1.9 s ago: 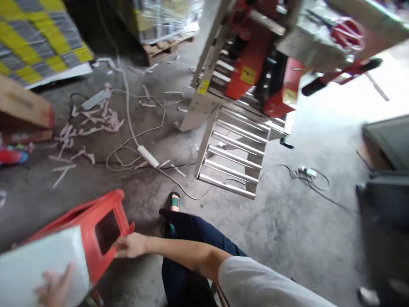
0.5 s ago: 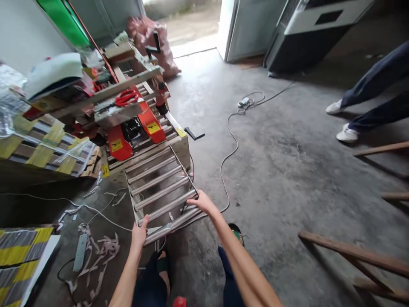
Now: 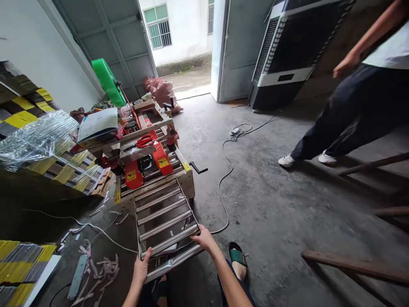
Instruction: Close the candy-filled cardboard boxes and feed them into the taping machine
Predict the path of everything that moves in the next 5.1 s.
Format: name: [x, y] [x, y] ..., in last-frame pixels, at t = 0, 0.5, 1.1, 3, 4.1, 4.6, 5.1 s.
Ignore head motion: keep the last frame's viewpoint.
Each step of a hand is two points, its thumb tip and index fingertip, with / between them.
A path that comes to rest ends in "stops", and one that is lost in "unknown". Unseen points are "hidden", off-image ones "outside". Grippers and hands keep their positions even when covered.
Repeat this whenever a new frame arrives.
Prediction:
carton taping machine with roller tray: [144, 155] [145, 149] [139, 142] [146, 143] [148, 147] [150, 155] [164, 173]
right hand: [192, 238]/[192, 231] [197, 235]/[198, 231] [187, 221]/[189, 219] unknown

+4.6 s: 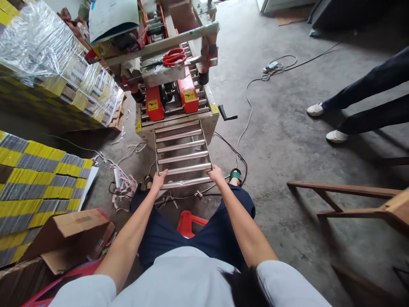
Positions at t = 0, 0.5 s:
carton taping machine with roller tray: [169, 77] [186, 99]
left hand: [167, 169]/[164, 173] [191, 196]/[184, 194]
right hand: [208, 172]/[206, 168] [235, 195]/[234, 192]

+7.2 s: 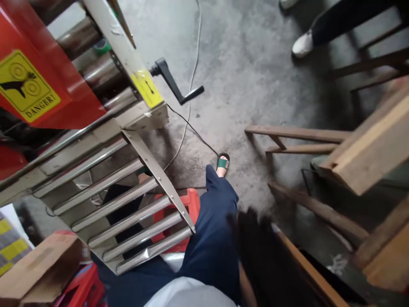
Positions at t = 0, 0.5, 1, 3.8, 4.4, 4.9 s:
candy-filled cardboard box: hidden hidden hidden outside [114, 285] [117, 303]

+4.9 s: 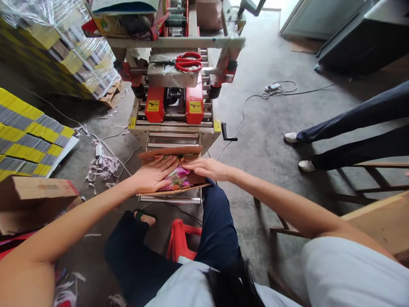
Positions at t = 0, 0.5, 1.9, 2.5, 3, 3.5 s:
candy-filled cardboard box: [174, 175] [170, 175] [160, 168] [174, 117] stops
left hand: [169, 181]/[178, 164] [165, 176]/[173, 164] [160, 179]/[141, 160] [182, 114]/[159, 108] [180, 115]/[160, 110] [181, 119]/[165, 106]
right hand: [194, 177]/[181, 171] [184, 171]/[180, 161] [214, 105]/[207, 110] [222, 137]/[219, 135] [219, 142]/[221, 144] unknown

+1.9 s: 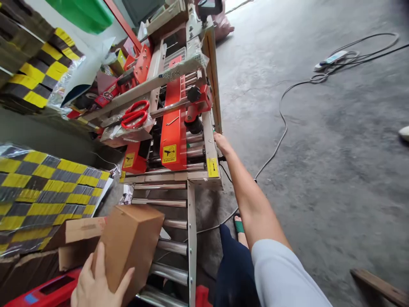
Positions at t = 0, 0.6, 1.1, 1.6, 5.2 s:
candy-filled cardboard box: [128, 247] [143, 173] [143, 173] [141, 170] [151, 145]
left hand: [123, 267]/[96, 245] [151, 169]/[125, 167] [149, 170]/[127, 169] [149, 176]/[130, 164] [150, 163]/[134, 164]
right hand: [212, 130]/[207, 137] [232, 173]/[232, 167] [233, 178]/[237, 179] unknown

